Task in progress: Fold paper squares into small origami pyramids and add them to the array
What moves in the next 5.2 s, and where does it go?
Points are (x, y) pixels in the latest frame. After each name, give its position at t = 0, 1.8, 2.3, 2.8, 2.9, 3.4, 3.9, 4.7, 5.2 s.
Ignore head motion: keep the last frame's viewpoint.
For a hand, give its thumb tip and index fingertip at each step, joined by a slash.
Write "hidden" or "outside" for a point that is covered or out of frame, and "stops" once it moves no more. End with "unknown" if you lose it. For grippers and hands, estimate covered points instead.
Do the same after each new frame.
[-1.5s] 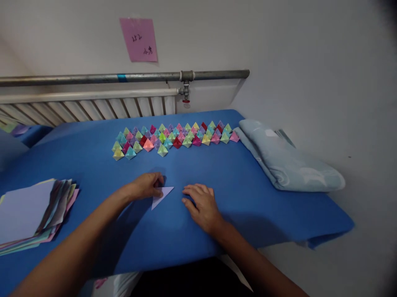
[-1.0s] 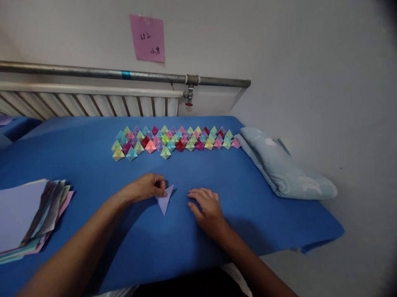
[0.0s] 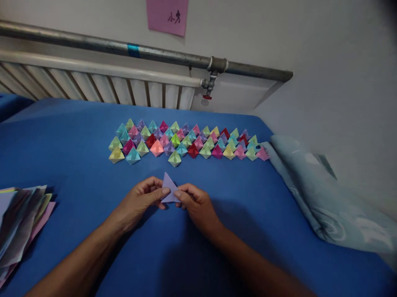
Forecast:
lavender folded origami paper: (169, 190) (168, 184) (169, 184) (166, 184) (165, 184) (178, 200) (179, 203) (182, 208) (181, 210)
left hand: (172, 188)/(168, 190) (170, 187)/(161, 194) (170, 189)/(162, 196) unknown

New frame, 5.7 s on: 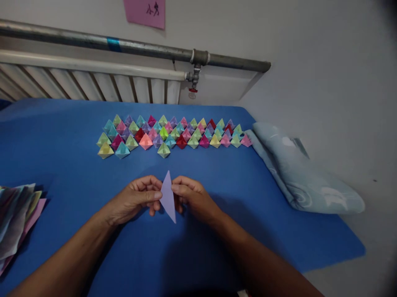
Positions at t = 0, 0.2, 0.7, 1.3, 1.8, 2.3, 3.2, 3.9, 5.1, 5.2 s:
lavender folded origami paper: (168, 196) (167, 199) (165, 205) (160, 211) (163, 205) (161, 197) (158, 203) (159, 213) (164, 213) (164, 210)
left hand: (164, 193)/(162, 191) (163, 195)/(162, 192) (160, 198)/(159, 196) (156, 202)/(157, 199) (160, 198)/(163, 192) (163, 193)/(166, 186) (159, 192)/(155, 199) (160, 193)/(155, 205) (161, 210)/(161, 210) (162, 208)/(162, 211)
right hand: (171, 185)/(170, 192) (170, 187)/(169, 194) (169, 193)/(167, 197) (164, 197)/(166, 200) (167, 191)/(168, 195) (161, 197)/(158, 182) (163, 198)/(163, 197) (163, 206)/(163, 206) (163, 205)/(164, 194) (163, 202)/(165, 192)

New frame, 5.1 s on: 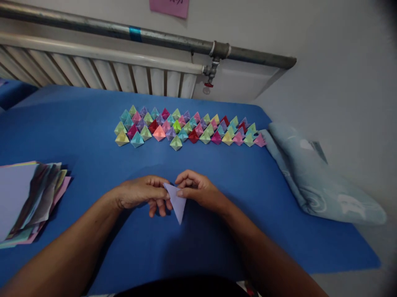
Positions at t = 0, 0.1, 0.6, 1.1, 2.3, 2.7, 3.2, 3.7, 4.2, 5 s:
lavender folded origami paper: (177, 200) (177, 197) (173, 185) (172, 186) (175, 181) (180, 182) (175, 181) (172, 181) stops
left hand: (175, 197)/(174, 198) (176, 195)/(175, 199) (175, 182)/(174, 185) (175, 184)/(175, 187) (183, 177)/(177, 181) (182, 181)/(181, 182) (184, 181)/(182, 186) (182, 182)/(181, 183) (175, 179)/(172, 180) (168, 177)/(171, 170)
right hand: (177, 193)/(177, 184) (177, 190)/(178, 182) (178, 182)/(178, 179) (173, 188)/(171, 183) (185, 173)/(185, 169) (187, 176)/(186, 172) (186, 176)/(184, 175) (185, 179)/(185, 178) (191, 172)/(190, 169) (174, 177)/(171, 174)

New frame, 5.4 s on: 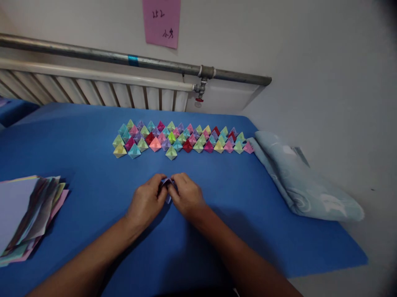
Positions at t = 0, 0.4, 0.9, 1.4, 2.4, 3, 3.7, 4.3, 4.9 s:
lavender folded origami paper: (167, 186) (169, 183) (180, 182) (178, 186) (168, 197) (180, 182) (170, 192) (173, 195) (175, 194)
left hand: (165, 185)/(168, 177) (167, 188)/(170, 178) (169, 174)/(170, 179) (168, 174)/(172, 182) (171, 182)/(163, 187) (176, 184)/(173, 191) (172, 179)/(169, 186) (174, 183)/(169, 188) (173, 183)/(171, 189)
right hand: (171, 184)/(169, 185) (173, 184)/(171, 185) (179, 175)/(178, 176) (177, 183)/(172, 180) (173, 190)/(166, 186) (181, 179)/(175, 178) (177, 186)/(167, 180) (174, 188)/(166, 182) (177, 189)/(171, 178)

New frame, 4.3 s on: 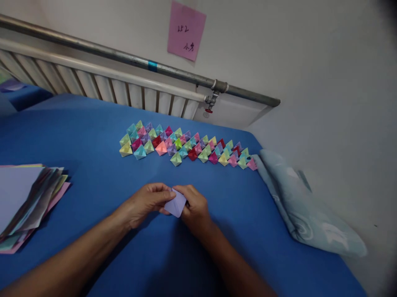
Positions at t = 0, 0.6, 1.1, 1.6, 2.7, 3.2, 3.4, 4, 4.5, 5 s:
lavender folded origami paper: (176, 203) (178, 202) (184, 202) (182, 208) (174, 201) (172, 203) (172, 203) (172, 203) (171, 196) (171, 196)
left hand: (179, 191)/(172, 196) (179, 191)/(174, 196) (179, 190)/(181, 198) (178, 191)/(178, 204) (176, 185)/(171, 193) (175, 188)/(169, 193) (174, 188)/(169, 195) (176, 187)/(167, 194) (173, 183)/(166, 191) (173, 183)/(165, 193)
right hand: (177, 196)/(170, 189) (179, 197)/(175, 185) (181, 196)/(179, 191) (180, 200)/(178, 195) (183, 197)/(174, 191) (181, 199)/(172, 194) (182, 199)/(172, 194) (182, 198)/(171, 192) (186, 186)/(179, 187) (171, 206)/(171, 207)

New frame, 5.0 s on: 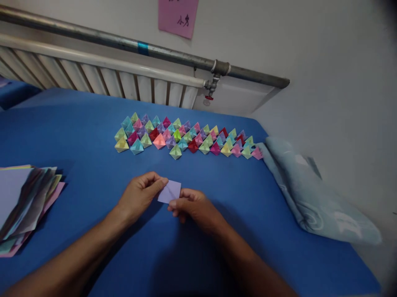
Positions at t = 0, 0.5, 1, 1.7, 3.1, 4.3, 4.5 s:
lavender folded origami paper: (170, 192) (176, 184) (177, 186) (173, 189) (168, 188) (169, 242) (166, 247)
left hand: (171, 178)/(164, 189) (176, 180)/(175, 186) (175, 186)/(177, 193) (170, 183)/(172, 192) (168, 175)/(166, 185) (153, 235)/(155, 226) (150, 265)/(156, 252)
right hand: (170, 203)/(171, 203) (175, 194)/(175, 200) (173, 196)/(173, 201) (168, 199)/(167, 205) (167, 197)/(166, 206) (173, 246)/(169, 234) (170, 250)/(166, 238)

